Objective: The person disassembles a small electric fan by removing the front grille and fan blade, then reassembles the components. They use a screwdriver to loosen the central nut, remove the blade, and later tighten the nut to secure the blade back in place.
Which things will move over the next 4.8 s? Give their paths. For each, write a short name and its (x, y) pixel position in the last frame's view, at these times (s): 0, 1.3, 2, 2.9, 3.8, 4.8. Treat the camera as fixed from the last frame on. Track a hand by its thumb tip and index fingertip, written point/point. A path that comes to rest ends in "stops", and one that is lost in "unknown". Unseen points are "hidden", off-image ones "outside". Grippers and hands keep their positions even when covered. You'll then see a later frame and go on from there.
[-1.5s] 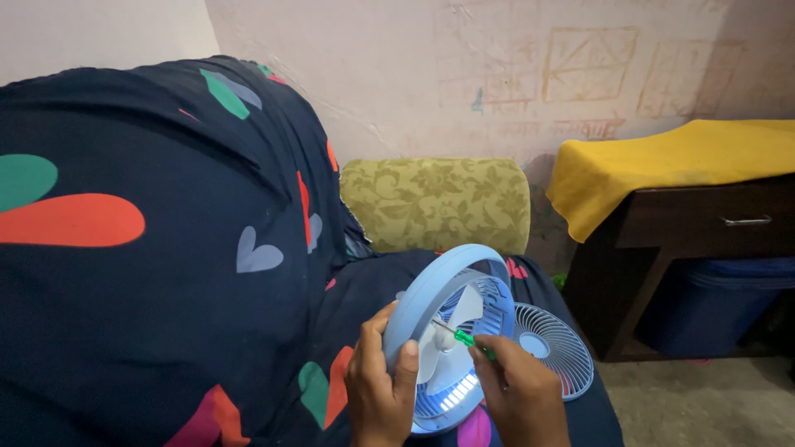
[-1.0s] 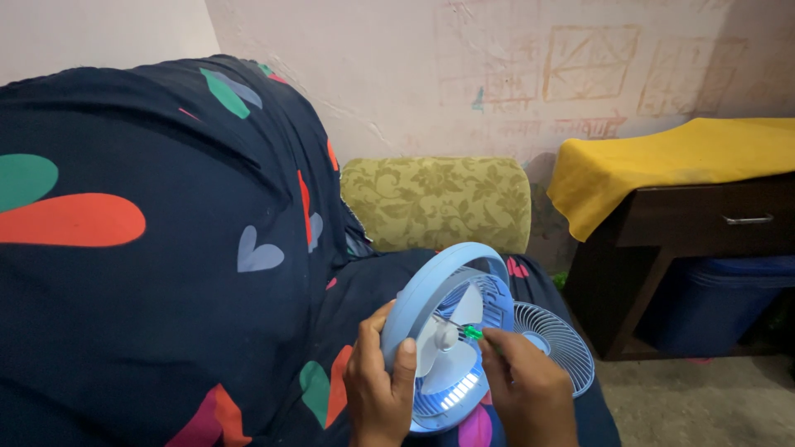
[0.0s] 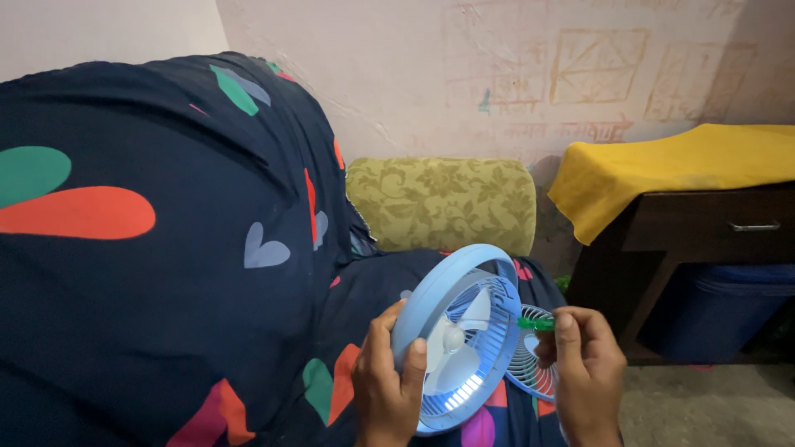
light blue fan body: (456, 339) (479, 353) (481, 354) (491, 354) stops
white three-bladed fan propeller: (451, 338) (473, 354) (472, 355) (481, 358) stops
green-handled screwdriver: (522, 323) (509, 332) (503, 328) (529, 334) stops
left hand: (418, 338)/(401, 307) (427, 356)/(406, 322) (431, 356)/(411, 320) (450, 364)/(427, 326) (442, 365)/(421, 327) (441, 358)/(421, 325)
right hand: (565, 314)/(551, 316) (527, 343)/(524, 318) (509, 336)/(520, 304) (523, 339)/(543, 317) (517, 338)/(532, 315) (507, 343)/(558, 314)

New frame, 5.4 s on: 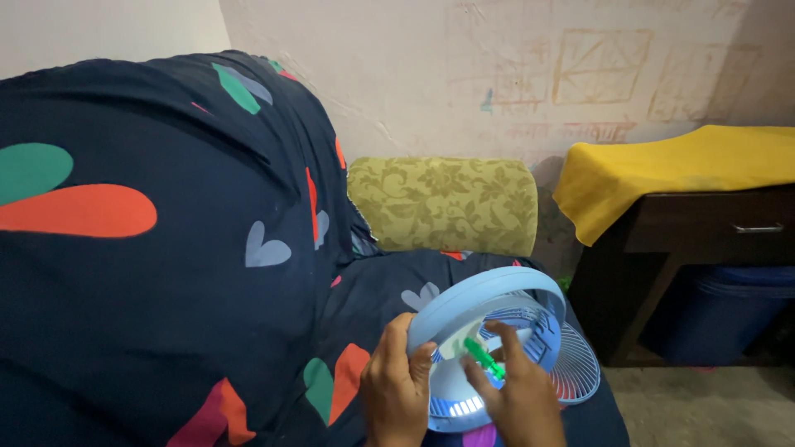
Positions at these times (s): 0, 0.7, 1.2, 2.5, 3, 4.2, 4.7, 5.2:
light blue fan body: (486, 345) (493, 345) (511, 348) (564, 399) (559, 403) (477, 382) (426, 351) (397, 336)
white three-bladed fan propeller: (470, 348) (478, 351) (492, 354) hidden hidden (545, 380) (539, 366) (554, 360)
green-handled screwdriver: (489, 363) (493, 365) (503, 372) hidden hidden (559, 420) outside (560, 435)
left hand: (432, 340)/(413, 317) (455, 339)/(423, 316) (469, 351)/(438, 317) (584, 357)/(541, 319) (581, 347)/(532, 335) (480, 292)/(444, 289) (366, 341)/(355, 333) (323, 336)/(328, 343)
right hand: (465, 365)/(487, 324) (468, 347)/(491, 347) (482, 359)/(503, 347) (477, 392)/(488, 378) (473, 388)/(490, 376) (511, 384)/(538, 371) (538, 359)/(540, 350) (564, 352)/(554, 345)

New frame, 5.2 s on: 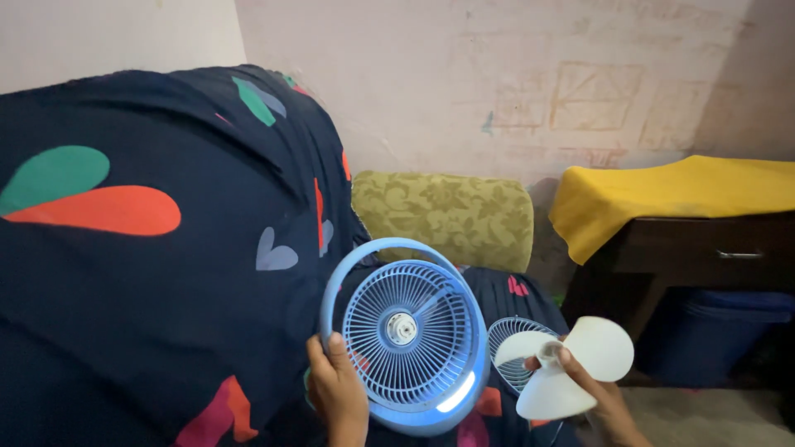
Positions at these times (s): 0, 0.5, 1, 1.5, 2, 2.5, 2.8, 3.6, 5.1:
light blue fan body: (405, 335) (385, 346) (379, 358) stops
white three-bladed fan propeller: (553, 356) (540, 350) (528, 358) (468, 369) (470, 372) (486, 386) (489, 391) (499, 402) (511, 409)
green-handled screwdriver: (560, 425) (547, 408) (535, 394) (526, 382) (512, 426) (508, 444) stops
left hand: (335, 336)/(339, 344) (325, 353)/(324, 353) (462, 364)/(434, 340) (473, 371)/(477, 379) (471, 367)/(466, 382) (489, 383)/(483, 386) (491, 390)/(486, 394) (502, 402)/(490, 397) (518, 418)/(511, 400)
right hand: (562, 348)/(552, 344) (554, 357)/(549, 346) (544, 364)/(543, 351) (500, 376)/(495, 378) (523, 371)/(511, 365) (496, 361)/(522, 340) (511, 359)/(525, 370) (575, 351)/(560, 361) (534, 356)/(545, 340)

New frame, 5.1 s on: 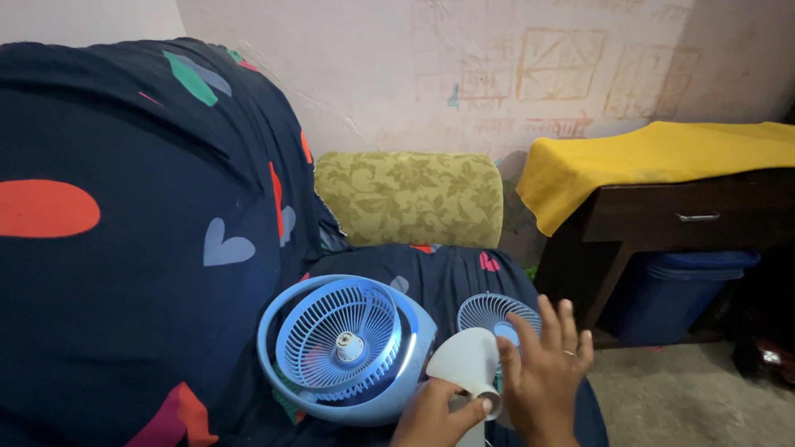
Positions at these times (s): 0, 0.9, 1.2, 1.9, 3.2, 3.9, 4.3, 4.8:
white three-bladed fan propeller: (482, 395) (479, 360) (476, 363) (482, 362) (465, 397) (468, 402) (460, 418) (482, 423)
left hand: (489, 405)/(482, 385) (486, 407)/(452, 355) (464, 368)/(446, 352) (482, 440)/(457, 359) (434, 347)/(449, 372) (433, 345)/(437, 355) (417, 336)/(432, 367) (469, 385)/(468, 377)
right hand: (506, 339)/(516, 322) (528, 330)/(513, 343) (521, 332)/(508, 347) (526, 335)/(515, 348) (461, 367)/(476, 332) (466, 368)/(479, 339) (464, 374)/(465, 360) (456, 371)/(471, 365)

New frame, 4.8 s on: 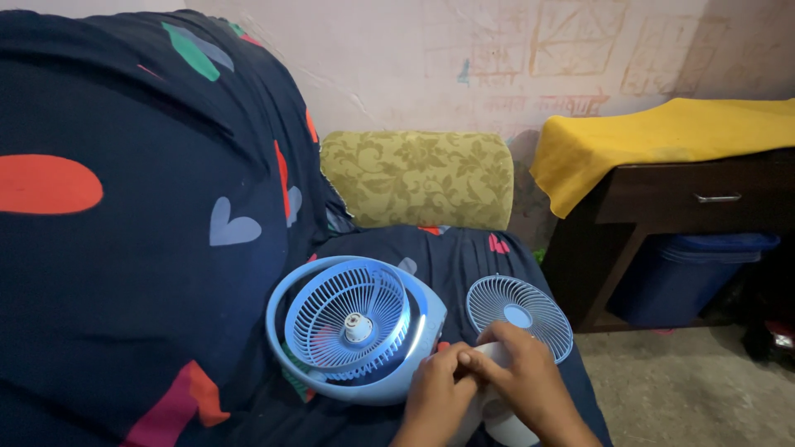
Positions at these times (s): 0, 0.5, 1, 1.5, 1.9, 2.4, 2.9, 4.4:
white three-bladed fan propeller: (492, 405) (487, 390) (493, 390) (481, 390) (470, 398) (490, 350) (497, 328) (463, 321)
left hand: (479, 367)/(478, 359) (474, 354)/(467, 358) (479, 357)/(473, 360) (451, 331)/(458, 356) (435, 324)/(444, 347) (505, 378)/(463, 312) (523, 390)/(482, 316) (453, 337)/(451, 332)
right hand: (466, 353)/(481, 347) (498, 327)/(511, 308) (526, 318)/(540, 308) (510, 323)/(518, 326) (489, 349)/(474, 350) (529, 313)/(514, 320) (545, 308)/(530, 307) (469, 335)/(471, 344)

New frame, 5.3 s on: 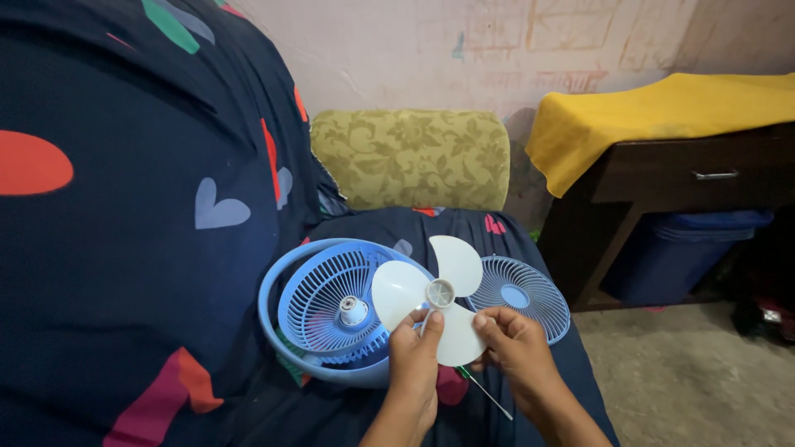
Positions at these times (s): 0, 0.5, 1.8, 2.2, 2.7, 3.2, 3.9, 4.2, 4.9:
white three-bladed fan propeller: (440, 293) (438, 293) (444, 292) (452, 295) (458, 297) (472, 310) (469, 314) (462, 321) (464, 321)
left hand: (436, 313)/(442, 308) (438, 313)/(442, 307) (443, 313)/(449, 307) (448, 313)/(455, 307) (452, 316)/(455, 305) (468, 325)/(462, 315) (448, 318)/(454, 321) (451, 317)/(424, 298) (425, 300)/(436, 312)
right hand: (478, 315)/(470, 323) (486, 309)/(477, 319) (488, 307)/(480, 325) (507, 297)/(486, 327) (513, 301)/(495, 324) (466, 327)/(463, 327) (465, 337)/(469, 299) (457, 340)/(460, 311) (460, 341)/(460, 303)

